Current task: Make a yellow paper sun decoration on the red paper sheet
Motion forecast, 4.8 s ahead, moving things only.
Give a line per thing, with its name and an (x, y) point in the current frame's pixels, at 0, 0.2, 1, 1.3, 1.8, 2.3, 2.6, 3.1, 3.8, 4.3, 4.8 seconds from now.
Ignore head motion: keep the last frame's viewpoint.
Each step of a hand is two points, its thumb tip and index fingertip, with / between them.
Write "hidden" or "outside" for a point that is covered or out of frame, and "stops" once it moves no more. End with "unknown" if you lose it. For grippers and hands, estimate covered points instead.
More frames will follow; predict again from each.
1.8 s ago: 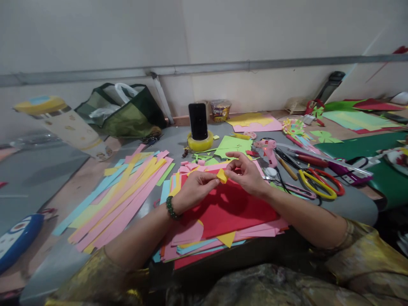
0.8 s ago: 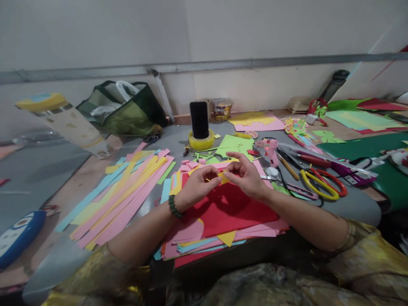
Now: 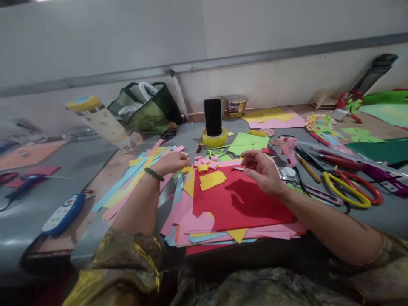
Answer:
left hand: (188, 164)/(184, 167) (193, 151)/(192, 155) (225, 186)/(214, 193) (217, 184)/(209, 180) (230, 171)/(232, 171) (230, 171)/(235, 171) (230, 172)/(229, 177) (227, 168)/(225, 175) (231, 172)/(233, 176) (229, 175)/(227, 180) (223, 167)/(218, 174)
right hand: (242, 170)/(241, 157) (244, 173)/(235, 161) (235, 191)/(245, 194) (238, 179)/(259, 185) (241, 170)/(243, 175) (243, 179)/(234, 171) (248, 183)/(233, 174) (249, 180)/(234, 168) (248, 187)/(231, 175) (250, 191)/(231, 180) (244, 176)/(241, 179)

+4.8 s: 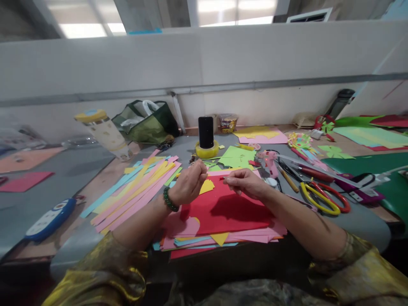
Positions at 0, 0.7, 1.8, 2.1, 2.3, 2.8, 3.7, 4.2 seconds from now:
folded yellow paper piece: hidden (200, 189) (215, 179) (183, 165) (185, 169) (184, 171) stops
small yellow paper strip: hidden (202, 187) (202, 187) (202, 187) (202, 187) (203, 187) (235, 182) (226, 191)
right hand: (225, 181)/(225, 186) (247, 240)/(241, 235) (217, 193)/(207, 178) (233, 165)/(228, 171) (248, 151)/(243, 157) (231, 164)/(229, 175) (242, 228)/(258, 235) (287, 190)/(292, 190)

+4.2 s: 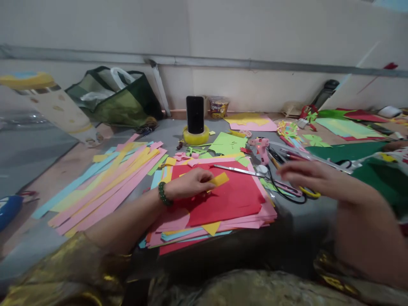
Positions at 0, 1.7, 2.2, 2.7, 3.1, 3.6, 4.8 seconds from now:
pink hot glue gun: (261, 148) hidden (245, 172) (261, 154) (268, 145) (264, 148) (264, 148)
small yellow paper strip: (219, 180) (211, 185) (213, 186) (208, 165) (209, 161) (212, 164) (216, 167)
left hand: (221, 188)/(211, 191) (209, 187)/(212, 180) (209, 187)/(212, 181) (213, 165)/(205, 167) (212, 162)/(203, 161) (215, 165)/(204, 166) (218, 172)/(215, 177)

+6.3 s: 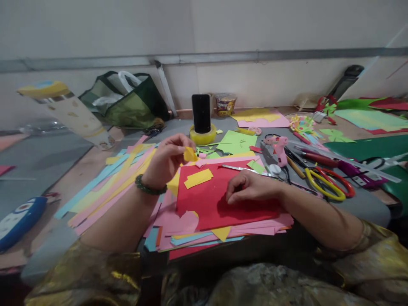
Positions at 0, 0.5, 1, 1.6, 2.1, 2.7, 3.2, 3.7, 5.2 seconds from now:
pink hot glue gun: (277, 147) (277, 147) (277, 147) (277, 147) (277, 147) (277, 147) (277, 147) (278, 146) (253, 177)
small yellow paper strip: (199, 178) (199, 178) (199, 178) (203, 177) (199, 181) (199, 168) (224, 191) (228, 189) (226, 186)
left hand: (188, 153)/(187, 152) (178, 156)/(175, 160) (184, 158)/(183, 160) (201, 179)/(196, 176) (205, 175)/(198, 172) (207, 164)/(201, 172) (224, 188)/(229, 191) (226, 193)/(226, 200) (220, 189)/(224, 193)
right hand: (226, 203)/(227, 203) (273, 229)/(266, 228) (254, 217)/(237, 215) (243, 213)/(228, 210) (237, 205)/(224, 201) (233, 193)/(227, 190) (252, 176)/(264, 182) (270, 151)/(278, 160) (250, 188)/(276, 193)

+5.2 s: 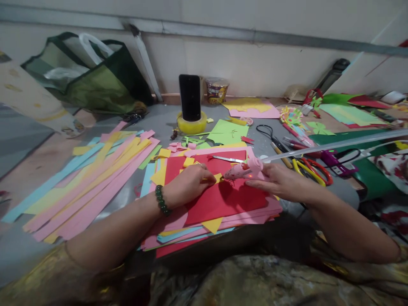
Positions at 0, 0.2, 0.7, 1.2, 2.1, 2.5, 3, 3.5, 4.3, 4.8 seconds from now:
pink hot glue gun: (247, 169) (247, 168) (256, 167) (262, 157) (274, 140) stops
small yellow paper strip: (217, 178) (217, 178) (216, 174) (199, 150) (211, 157) (212, 161) (217, 162) (218, 164) (211, 164) hidden
left hand: (211, 181)/(215, 185) (211, 181)/(215, 186) (211, 175)/(217, 167) (205, 156)/(198, 156) (214, 160)/(204, 165) (217, 163)/(207, 169) (219, 169)/(215, 177) (220, 171)/(213, 182) (210, 164)/(205, 164) (174, 161)/(175, 159)

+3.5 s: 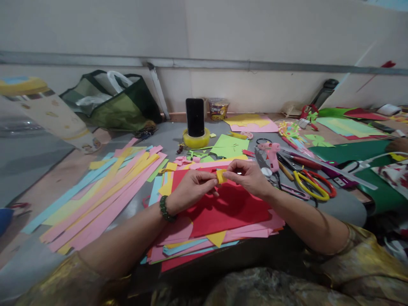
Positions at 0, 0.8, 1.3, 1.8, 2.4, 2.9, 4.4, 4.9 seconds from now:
pink hot glue gun: (271, 152) (271, 152) (271, 152) (271, 152) (271, 152) (270, 154) (247, 191) (265, 160)
small yellow paper strip: hidden hidden (199, 186) (205, 184) (221, 198) (219, 195) (216, 199) (216, 186)
left hand: (223, 183)/(216, 193) (214, 177)/(209, 176) (180, 174)/(181, 172) (199, 189)/(198, 189) (221, 197)/(221, 195) (216, 199)/(220, 193) (213, 193)/(213, 191) (216, 181)/(212, 179)
right hand: (220, 175)/(228, 177) (221, 178)/(224, 166) (220, 184)/(220, 187) (220, 185)/(220, 188) (226, 194)/(233, 194) (265, 163)/(275, 172) (242, 206)/(261, 209) unknown

